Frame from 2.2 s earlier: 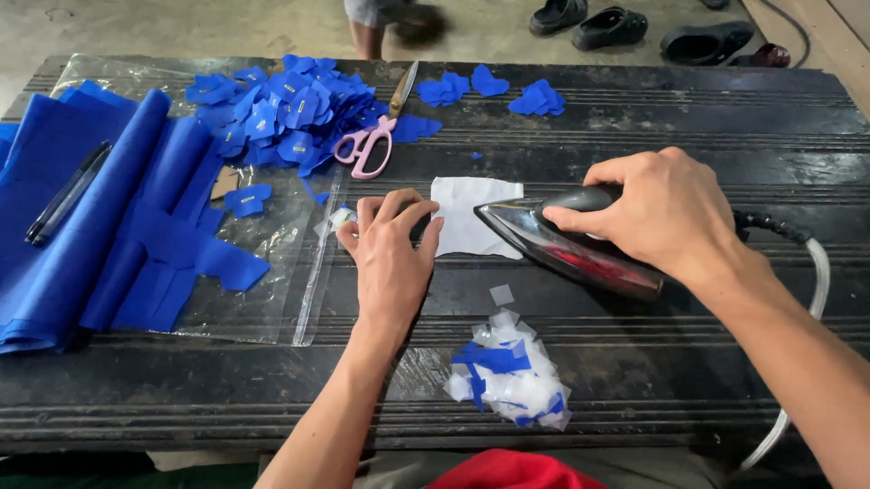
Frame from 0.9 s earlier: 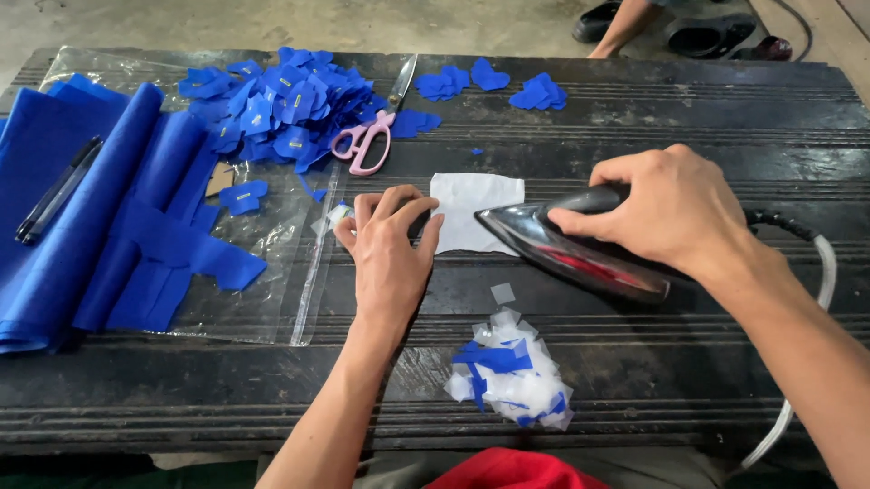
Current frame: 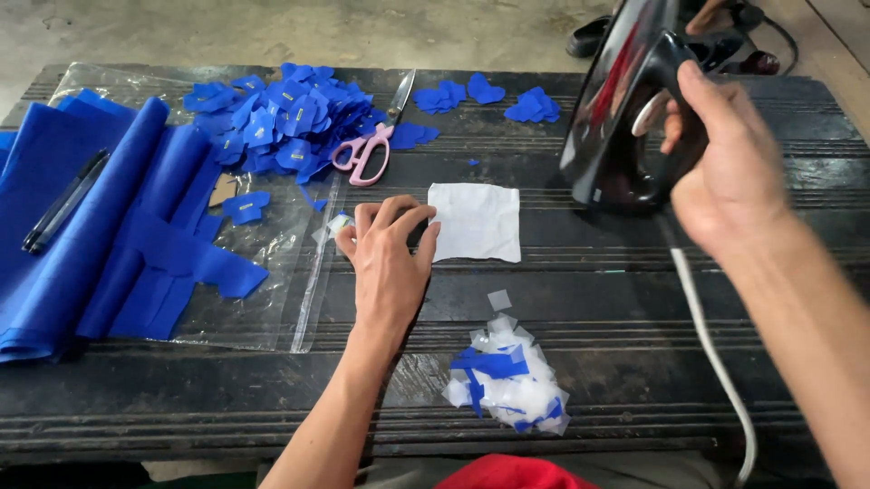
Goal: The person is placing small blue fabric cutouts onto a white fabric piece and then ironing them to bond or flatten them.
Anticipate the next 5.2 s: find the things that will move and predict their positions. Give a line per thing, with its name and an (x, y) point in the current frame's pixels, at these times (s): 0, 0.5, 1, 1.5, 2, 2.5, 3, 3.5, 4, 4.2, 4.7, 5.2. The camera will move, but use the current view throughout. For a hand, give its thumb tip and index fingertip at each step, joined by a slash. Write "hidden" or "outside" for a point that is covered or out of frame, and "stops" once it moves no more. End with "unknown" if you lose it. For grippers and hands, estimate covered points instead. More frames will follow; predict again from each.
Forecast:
black and red clothes iron: (632, 115) (643, 106) stops
white fabric square: (474, 221) (475, 222) (473, 214) (467, 208) (443, 178) (423, 183) (406, 179) stops
blue shirt-shaped cutout: hidden hidden hidden (467, 235) (479, 222) (481, 220) (479, 224) stops
small translucent transfer film: hidden hidden hidden hidden (480, 221) (480, 221) (479, 224) (477, 223) (476, 224) (476, 224) (490, 228) (497, 298)
left hand: (439, 227)/(435, 215) (487, 272)/(482, 227) (472, 246)/(475, 240) (455, 225)/(462, 228) (427, 217)/(433, 203) (420, 233)/(417, 203) (466, 237)/(463, 212) (467, 240)/(463, 209) (466, 241)/(463, 215) (465, 242)/(464, 215) (464, 243)/(463, 216) (464, 236)/(460, 230)
right hand: (682, 75)/(705, 105) (692, 97)/(693, 112) (696, 96)/(701, 125) (498, 247)/(483, 236) (501, 242)/(489, 237) (504, 243)/(489, 237) (498, 236)/(490, 231) (483, 229)/(486, 214) (483, 229)/(483, 216) (482, 229)/(483, 217) (500, 225)/(502, 224) (505, 296)/(504, 274)

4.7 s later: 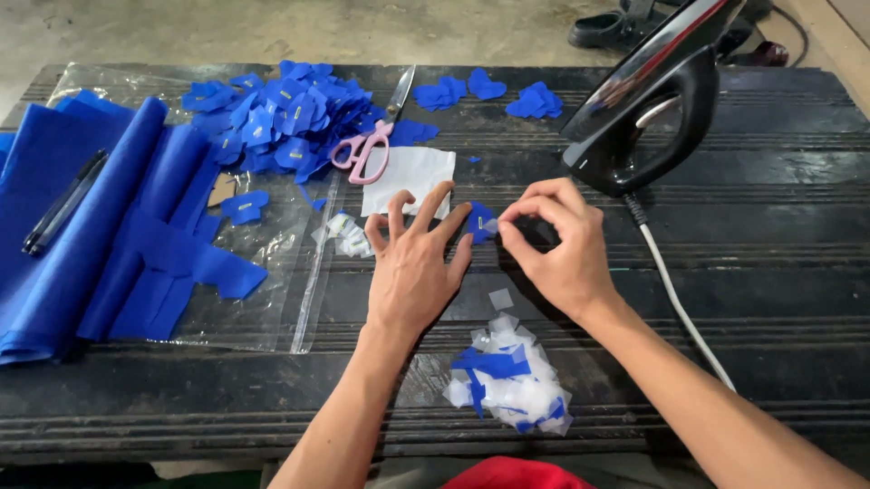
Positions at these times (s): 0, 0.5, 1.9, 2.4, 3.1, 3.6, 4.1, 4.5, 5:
blue shirt-shaped cutout: (487, 86) (487, 86) (488, 217) (489, 223) hidden hidden hidden hidden hidden
blue shirt-shaped cutout: (413, 132) (413, 132) (413, 132) (413, 132) (413, 132) (413, 132) (410, 129) (471, 145) (477, 138)
small translucent transfer film: (492, 225) (499, 297) hidden hidden hidden hidden hidden hidden hidden
left hand: (465, 240)/(465, 212) (466, 233)/(462, 227) (464, 243)/(452, 175) (459, 236)/(440, 173) (261, 114)/(275, 130) (443, 203)/(440, 186) (429, 215)/(432, 208) stops
right hand: (502, 222)/(504, 221) (507, 295)/(506, 272) (488, 224)/(494, 213) (477, 229)/(487, 223) (482, 219)/(485, 215) (487, 192)/(482, 191) (418, 149)/(416, 141) (478, 156)/(476, 149) (475, 178)/(470, 161)

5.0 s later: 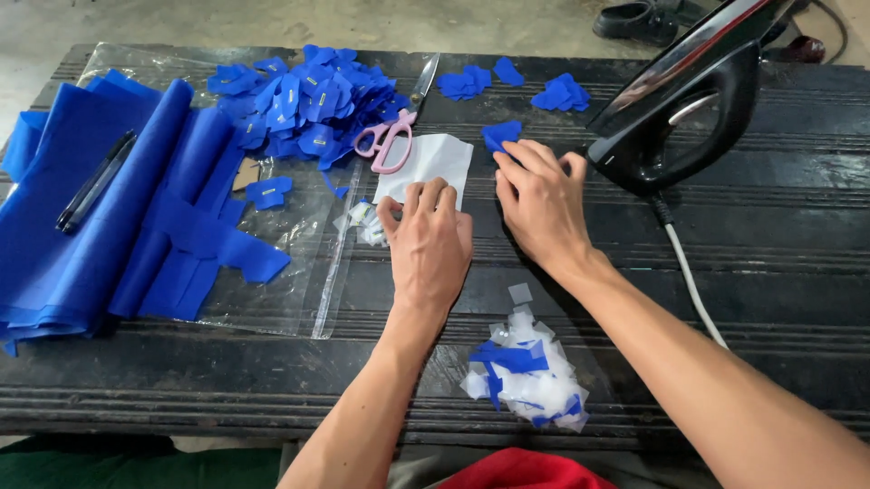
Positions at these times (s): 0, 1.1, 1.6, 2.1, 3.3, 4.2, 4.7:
blue shirt-shaped cutout: (502, 133) (501, 209) (499, 215) (496, 214) (495, 215) (498, 209) (498, 209)
small translucent transfer film: hidden hidden hidden hidden (472, 202) (508, 220) (508, 228)
left hand: (447, 211)/(453, 202) (462, 229)/(489, 230) (461, 230)/(488, 240) (431, 220)/(446, 211) (462, 205)/(464, 205) (505, 228)/(507, 220) (501, 231)/(506, 221)
right hand: (497, 174)/(492, 156) (531, 218)/(516, 212) (518, 230)/(510, 228) (515, 230)/(509, 228) (512, 225)/(508, 205) (504, 233)/(514, 214) (507, 236)/(515, 208)

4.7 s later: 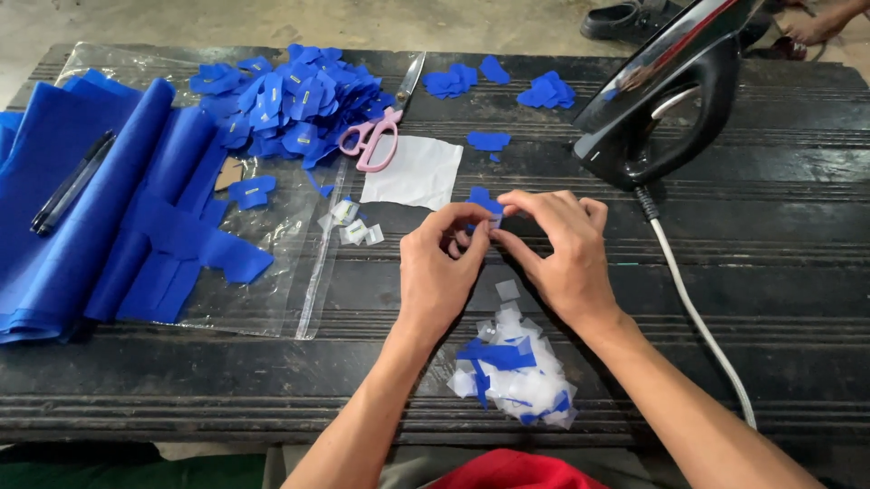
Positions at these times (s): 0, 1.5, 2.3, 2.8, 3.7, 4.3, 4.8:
small translucent transfer film: (492, 223) (489, 224) (480, 207) stops
left hand: (485, 226)/(490, 216) (480, 223)/(472, 202) (468, 219)/(468, 194) stops

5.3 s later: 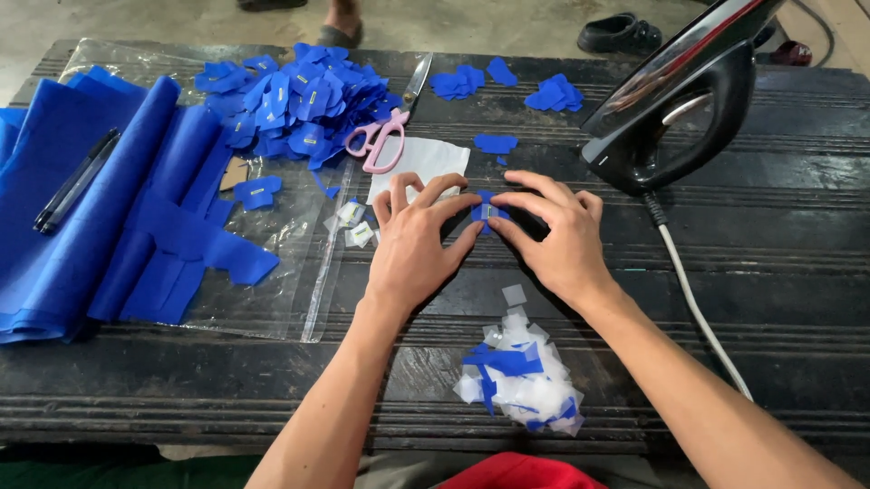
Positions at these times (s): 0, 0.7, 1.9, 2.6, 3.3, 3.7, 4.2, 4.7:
white fabric square: (419, 163) (419, 163) (419, 163) (427, 166) (441, 169) (462, 185) (482, 197) (493, 208)
left hand: (475, 228)/(477, 204) (475, 227)/(477, 204) (475, 229)/(477, 205) (444, 221)/(444, 181) (456, 194)/(454, 176) (486, 213)/(479, 194) (449, 203)/(442, 199) (461, 211)/(450, 206)
right hand: (491, 220)/(492, 203) (492, 220)/(492, 204) (492, 218)/(494, 201) (498, 220)/(498, 203) (521, 195)/(509, 169) (511, 182)/(488, 164) (517, 209)/(515, 192) (536, 226)/(533, 209)

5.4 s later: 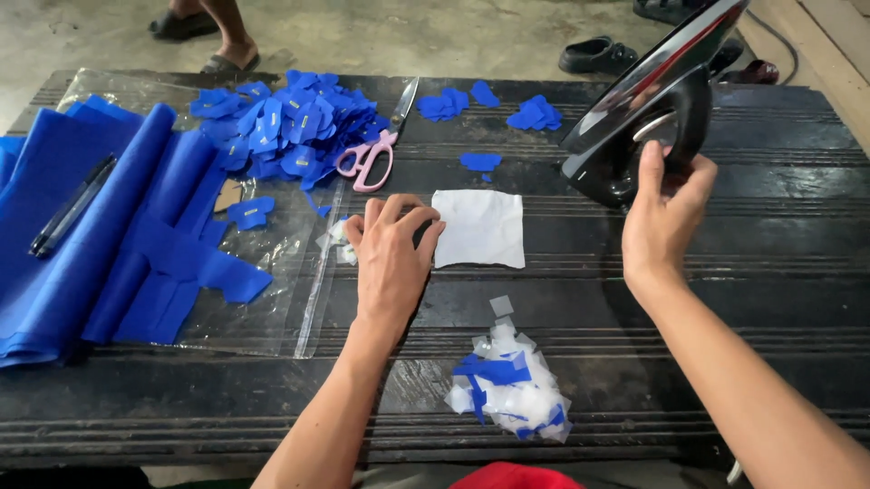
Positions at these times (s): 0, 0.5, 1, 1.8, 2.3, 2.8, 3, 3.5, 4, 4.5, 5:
black and red clothes iron: (647, 114) (586, 137) (582, 255) (573, 258) (573, 260) (580, 258) (572, 257) (608, 152) (627, 105) (640, 109) (642, 107)
left hand: (442, 224)/(439, 223) (443, 227)/(438, 223) (442, 225)/(438, 223) (441, 225)/(437, 222) (441, 225)/(437, 222) (442, 225)/(438, 222) (442, 225)/(438, 223) (441, 225)/(437, 225) (437, 219)/(431, 217) (498, 277)/(480, 242) (484, 248)/(473, 242)
right hand: (657, 149)/(669, 155) (591, 116)/(622, 132) (549, 207)/(617, 184) (541, 229)/(594, 200) (536, 230)/(592, 205) (544, 227)/(600, 201) (540, 230)/(592, 202) (628, 117)/(640, 140) (671, 86)/(674, 100) (688, 90)/(678, 109) (645, 163)/(668, 169)

